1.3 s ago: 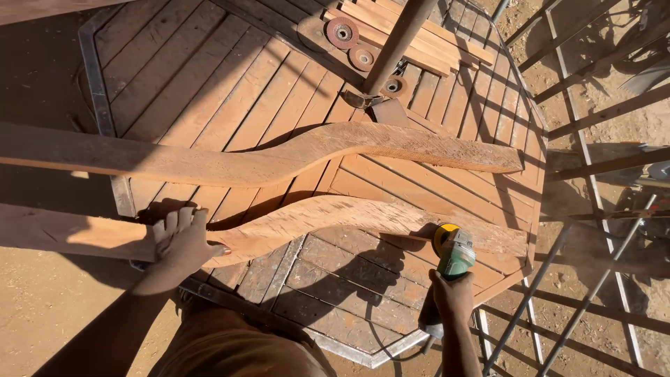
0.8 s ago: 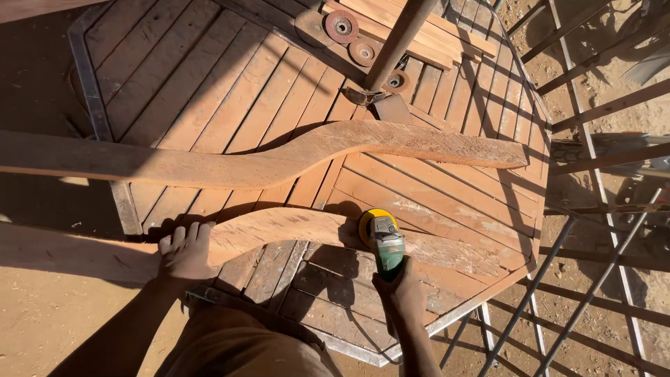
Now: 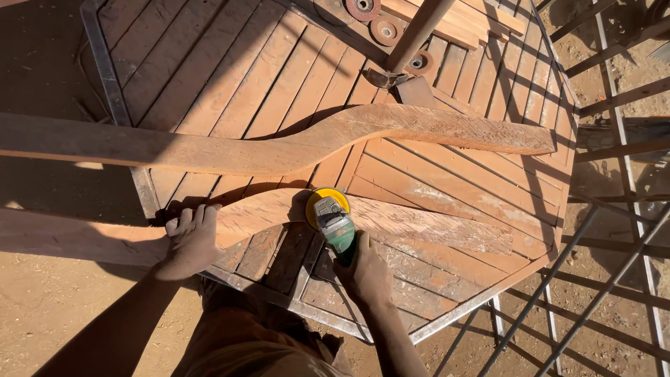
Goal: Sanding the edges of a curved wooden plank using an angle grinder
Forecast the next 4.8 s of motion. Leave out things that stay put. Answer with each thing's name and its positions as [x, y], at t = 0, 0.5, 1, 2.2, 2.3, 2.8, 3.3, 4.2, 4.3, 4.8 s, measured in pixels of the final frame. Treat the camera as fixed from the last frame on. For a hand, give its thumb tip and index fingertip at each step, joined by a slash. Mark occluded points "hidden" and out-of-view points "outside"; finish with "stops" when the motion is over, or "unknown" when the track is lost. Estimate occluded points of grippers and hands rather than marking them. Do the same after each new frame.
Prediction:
green angle grinder with yellow disc: [337, 230] [466, 262] [358, 244] [441, 248] [465, 253] [340, 258] [490, 277] [471, 273] [439, 258] [346, 243]
curved wooden plank with chisel marks: [234, 223] [238, 223] [258, 253] [250, 257] [250, 254] [247, 259] [249, 255] stops
left hand: [224, 247]/[216, 212] [233, 249]/[224, 212] [254, 278]/[246, 232] [230, 277]/[231, 244] [225, 276]/[230, 245] [237, 284]/[225, 248] [230, 278]/[225, 249] [224, 281]/[227, 247] [222, 279]/[228, 246] [220, 277]/[226, 250]
right hand: [342, 266]/[361, 244] [438, 273]/[472, 274] [354, 276]/[376, 258] [419, 263]/[445, 264] [442, 265]/[467, 270] [344, 286]/[359, 274] [462, 285]/[488, 294] [446, 282]/[473, 288] [415, 277]/[442, 279] [345, 281]/[365, 253]

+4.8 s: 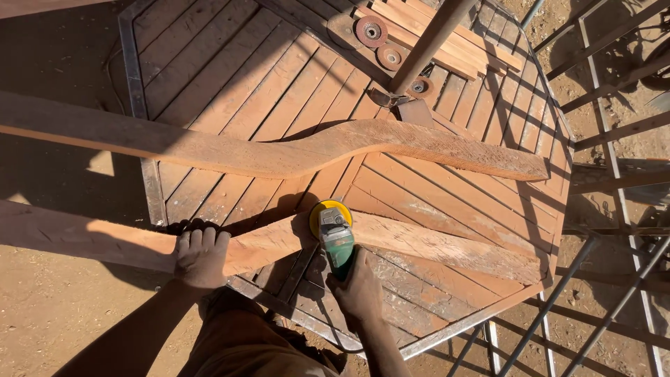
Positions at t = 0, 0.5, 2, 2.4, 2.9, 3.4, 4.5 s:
green angle grinder with yellow disc: [337, 244] [491, 281] [239, 271] [373, 253] [381, 262] [410, 266] [547, 290]
curved wooden plank with chisel marks: [246, 251] [245, 250] [207, 257] [214, 261] [225, 255] [250, 247] [316, 236]
left hand: [211, 272]/[221, 245] [217, 266]/[220, 244] [182, 284]/[156, 252] [182, 286]/[160, 260] [273, 269]/[266, 222] [274, 260]/[257, 230] [396, 216]/[376, 215]
right hand: [333, 282]/[355, 255] [465, 289]/[489, 298] [254, 311]/[267, 269] [358, 279]/[383, 269] [362, 283]/[387, 276] [388, 285]/[413, 287] [530, 297]/[548, 303]

